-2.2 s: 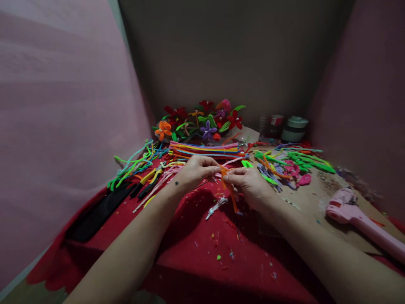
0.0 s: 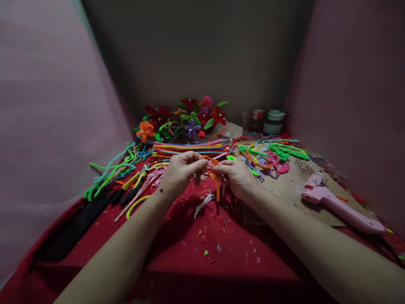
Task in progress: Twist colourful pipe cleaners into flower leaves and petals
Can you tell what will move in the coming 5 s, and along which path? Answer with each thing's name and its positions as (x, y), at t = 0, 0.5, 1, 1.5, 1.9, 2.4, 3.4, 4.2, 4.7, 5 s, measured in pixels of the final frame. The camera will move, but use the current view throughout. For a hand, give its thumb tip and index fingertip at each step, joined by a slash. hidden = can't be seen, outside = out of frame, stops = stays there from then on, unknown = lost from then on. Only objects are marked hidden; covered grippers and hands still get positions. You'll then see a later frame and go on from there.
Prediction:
orange pipe cleaner: (216, 173) (214, 175) (216, 177) (215, 173) (216, 172) (215, 172) (211, 160) (212, 159) (214, 159) (212, 163)
left hand: (211, 162)/(205, 166) (210, 163)/(206, 166) (217, 167)/(213, 176) (217, 172)/(211, 169) (220, 173)/(214, 172) (215, 179)/(213, 174) (210, 165)/(207, 168) (209, 168)/(207, 170) (213, 169)/(212, 173) (215, 166)/(211, 163)
right hand: (211, 169)/(216, 170) (210, 173)/(215, 175) (212, 170)/(218, 173) (214, 168)/(216, 168) (215, 166)/(218, 166) (216, 167)/(218, 165) (211, 166)/(214, 168) (217, 159)/(219, 162) (212, 163)/(214, 168) (214, 160)/(213, 163)

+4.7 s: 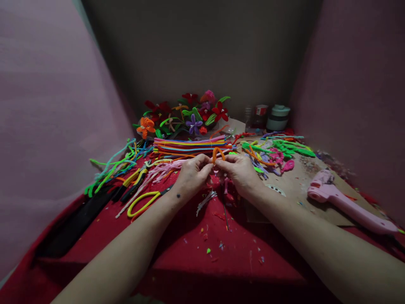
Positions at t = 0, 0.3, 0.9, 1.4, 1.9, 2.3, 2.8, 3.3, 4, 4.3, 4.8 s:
orange pipe cleaner: (216, 155) (215, 159) (215, 163) (215, 162) (217, 169) (215, 163) (215, 167) (213, 168) stops
left hand: (216, 166)/(214, 169) (217, 163)/(214, 160) (213, 167)/(209, 171) (204, 160)/(204, 154) (215, 166)/(213, 164) (211, 163)/(212, 163) (212, 163)/(209, 165) (212, 162)/(207, 166) (212, 163)/(204, 170) (211, 163)/(202, 170) (207, 161)/(206, 164)
right hand: (214, 160)/(216, 165) (217, 157)/(216, 159) (217, 156)/(217, 162) (216, 158)/(218, 163) (212, 160)/(213, 167) (211, 165)/(209, 168) (206, 171)/(211, 182) (207, 173)/(206, 178) (210, 174)/(205, 178) (207, 172)/(205, 177) (207, 172)/(210, 178)

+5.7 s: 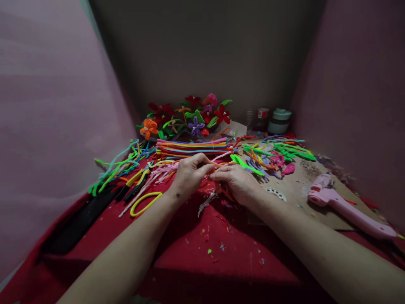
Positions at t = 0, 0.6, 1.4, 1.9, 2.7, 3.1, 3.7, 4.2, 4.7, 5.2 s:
left hand: (214, 165)/(212, 169) (212, 163)/(211, 166) (213, 168)/(212, 171) (215, 171)/(211, 176) (216, 178)/(220, 177) (216, 175)/(215, 173) (217, 171)/(217, 169) (215, 166)/(215, 166) (215, 163)/(215, 166) (217, 161)/(216, 165)
right hand: (210, 177)/(216, 181) (212, 176)/(219, 181) (211, 174)/(216, 179) (214, 173)/(218, 176) (217, 176)/(218, 179) (214, 174)/(217, 176) (213, 173)/(216, 175) (208, 177)/(212, 177) (211, 172)/(217, 174) (220, 159)/(227, 163)

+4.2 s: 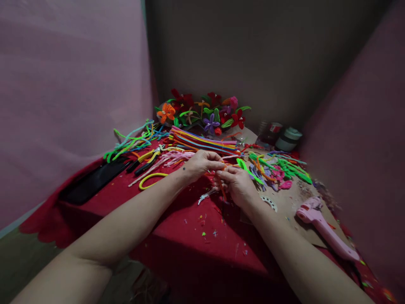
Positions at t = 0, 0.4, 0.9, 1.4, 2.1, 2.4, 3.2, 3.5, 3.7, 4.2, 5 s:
orange pipe cleaner: (224, 171) (224, 171) (231, 166) (228, 164) (227, 161) (229, 161) (225, 165) (226, 166) (231, 165) (227, 164) (232, 163)
left hand: (225, 166)/(223, 165) (225, 163)/(224, 165) (228, 162)/(225, 165) (232, 176)/(230, 173) (229, 170)/(229, 166) (229, 167)/(229, 164) (226, 167)/(222, 173) (225, 169)/(221, 172) (226, 169)/(224, 172) (228, 163)/(230, 173) (223, 172)/(222, 176)
right hand: (217, 173)/(219, 175) (220, 169)/(224, 172) (231, 161)/(235, 165) unknown

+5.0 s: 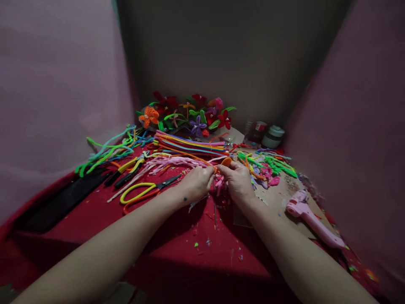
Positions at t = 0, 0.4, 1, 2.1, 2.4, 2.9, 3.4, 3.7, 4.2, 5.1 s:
orange pipe cleaner: (221, 165) (222, 165) (213, 169) (254, 174) stops
orange pipe cleaner: hidden hidden hidden hidden (211, 158) (206, 160) (223, 154) (228, 152) (225, 158) (221, 158)
left hand: (213, 175)/(213, 180) (214, 177)/(209, 181) (216, 167)/(214, 169) (244, 159)/(244, 162) (211, 142)/(212, 143) (196, 155)/(199, 157) (213, 153)/(212, 155) (222, 159)/(220, 159) (219, 157)/(216, 160) (222, 162)/(220, 170)
right hand: (219, 165)/(218, 167) (221, 162)/(221, 167) (208, 170)/(213, 178) (204, 176)/(208, 184) (204, 177)/(206, 183) (196, 191)/(195, 196) (213, 164)/(208, 163) (227, 156)/(220, 158) (227, 157)/(223, 159) (210, 181)/(208, 186)

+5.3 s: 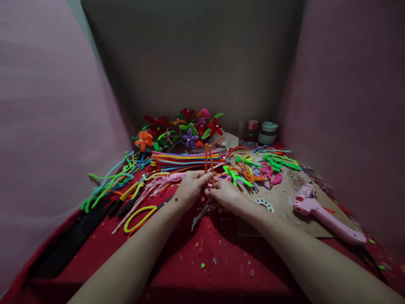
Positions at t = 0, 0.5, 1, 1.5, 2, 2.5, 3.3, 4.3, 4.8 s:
orange pipe cleaner: (209, 168) (209, 169) (198, 165) (196, 165) (197, 162) (197, 162) (202, 172) (205, 170) (210, 170)
left hand: (216, 174)/(214, 184) (217, 175)/(217, 183) (205, 166)/(205, 171) (205, 165)/(205, 169) (210, 173)/(206, 178) (210, 172)/(205, 180) (210, 174)/(205, 176) (213, 174)/(208, 180) (212, 177)/(211, 174)
right hand: (208, 194)/(207, 201) (209, 198)/(207, 203) (207, 181)/(198, 187) (204, 181)/(202, 188) (208, 178)/(204, 187) (207, 183)/(207, 186) (208, 184)/(206, 183) (211, 182)/(212, 184) (212, 181)/(212, 181)

